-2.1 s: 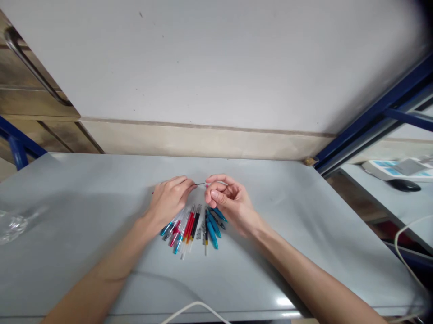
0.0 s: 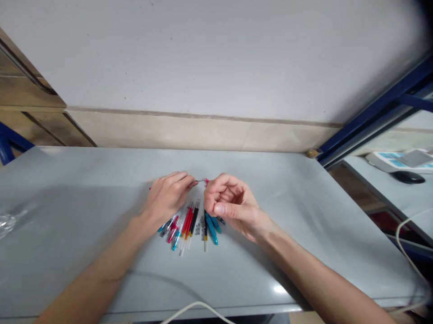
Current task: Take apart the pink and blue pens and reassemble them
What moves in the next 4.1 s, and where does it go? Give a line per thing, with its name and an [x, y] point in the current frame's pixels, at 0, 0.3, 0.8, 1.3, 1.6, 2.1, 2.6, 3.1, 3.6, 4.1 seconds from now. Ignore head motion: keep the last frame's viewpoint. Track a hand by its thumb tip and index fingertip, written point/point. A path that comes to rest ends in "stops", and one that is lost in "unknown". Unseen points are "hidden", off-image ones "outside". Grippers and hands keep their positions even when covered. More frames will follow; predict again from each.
right hand: [213, 209]/[213, 194] [213, 213]/[213, 197] [212, 215]/[212, 199] [213, 215]/[213, 199] [212, 217]/[214, 203] [211, 215]/[206, 190] [211, 207]/[207, 188] [211, 206]/[208, 193] [209, 207]/[205, 198] [210, 210]/[206, 201]

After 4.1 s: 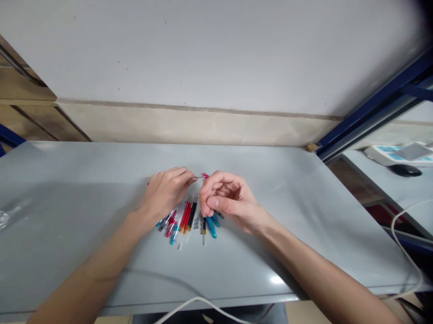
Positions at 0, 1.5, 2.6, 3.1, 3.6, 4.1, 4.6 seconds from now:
left hand: [189, 181]/[189, 189] [184, 175]/[187, 179] stops
right hand: [208, 203]/[203, 194] [200, 192]/[196, 177] [198, 221]/[201, 218] [197, 218]/[200, 220] [195, 226]/[200, 221] [201, 221]/[200, 229] [197, 215]/[195, 225]

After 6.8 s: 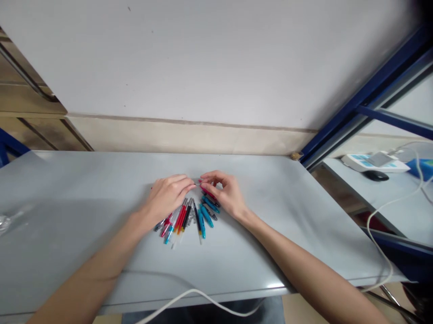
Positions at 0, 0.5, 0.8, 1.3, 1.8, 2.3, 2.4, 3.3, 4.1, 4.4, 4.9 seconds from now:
clear pen barrel with pink clip and refill: [177, 184] [178, 186] [180, 185] [180, 185] [180, 183] [179, 184] [177, 182] [177, 177] [164, 170] [171, 173] [174, 181]
pink pen grip section: [208, 188] [208, 188] [208, 188] [208, 188] [208, 188] [208, 188] [208, 188] [208, 188] [208, 185] [210, 170] [210, 172]
left hand: [192, 185]/[192, 190] [196, 187]/[196, 191] [192, 186]/[199, 187] [190, 186]/[198, 186] [192, 185]/[197, 186] [192, 184]/[196, 186] [189, 181]/[193, 183] [184, 177]/[187, 176] [165, 156]/[167, 158] [182, 171]/[182, 173] [186, 180]/[188, 181]
right hand: [202, 184]/[201, 180] [202, 184]/[200, 180] [204, 180]/[204, 188] [202, 183]/[201, 184] [202, 183]/[200, 181] [207, 177]/[204, 179] [213, 173]/[210, 177] [210, 183]/[211, 187] [214, 185]/[215, 190] [217, 171]/[215, 171] [217, 170]/[214, 169]

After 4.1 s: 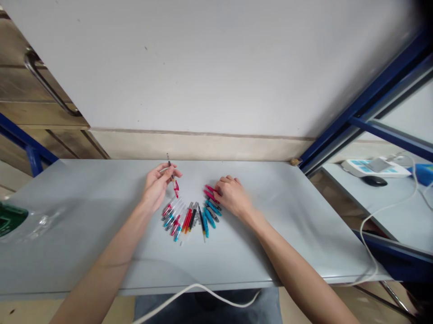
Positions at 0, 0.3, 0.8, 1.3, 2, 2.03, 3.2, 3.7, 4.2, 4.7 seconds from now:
clear pen barrel with pink clip and refill: [173, 178] [179, 181] [181, 187] [182, 188] hidden hidden [180, 176] [184, 180] [182, 182] [182, 185]
pink pen grip section: [212, 190] [213, 177] [213, 179] [209, 182] [207, 188] [208, 189] [197, 176] [203, 180] [202, 181] [200, 186]
left hand: [174, 167]/[175, 167] [188, 179]/[189, 180] [192, 186]/[194, 187] [194, 188]/[196, 188] [203, 196]/[211, 175] [203, 196]/[210, 174] [180, 177]/[181, 178] [190, 181]/[188, 181] [188, 181]/[189, 183] [185, 184]/[187, 185]
right hand: [217, 190]/[217, 194] [219, 178]/[217, 179] [219, 178]/[216, 177] [215, 181]/[213, 180] [212, 180]/[217, 197] [213, 180]/[218, 196] [202, 174]/[201, 182] [207, 174]/[212, 190] [206, 175]/[214, 190] [205, 182]/[204, 187]

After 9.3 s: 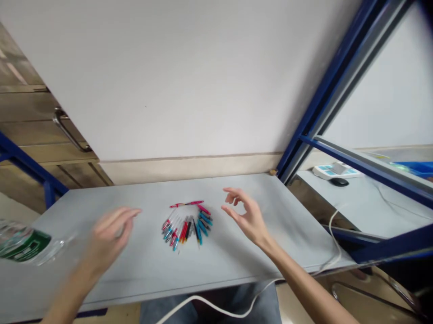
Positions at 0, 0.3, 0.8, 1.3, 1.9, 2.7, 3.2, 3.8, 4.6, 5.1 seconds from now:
clear pen barrel with pink clip: [168, 221] [168, 221] [171, 218] [165, 211] [173, 201] [173, 201] [175, 202] [176, 204] [183, 207] [190, 214]
black ink refill: [196, 232] [196, 232] [196, 232] [196, 232] [196, 232] [196, 232] hidden hidden [204, 204] [205, 199]
right hand: [227, 204]/[226, 190] [203, 204]/[198, 203] [211, 197]/[203, 197] [212, 198]/[205, 200] [194, 208]/[193, 211] [195, 218]/[196, 221] [191, 217]/[194, 219] [191, 215]/[194, 220] [206, 194]/[207, 199] [211, 188]/[207, 193]

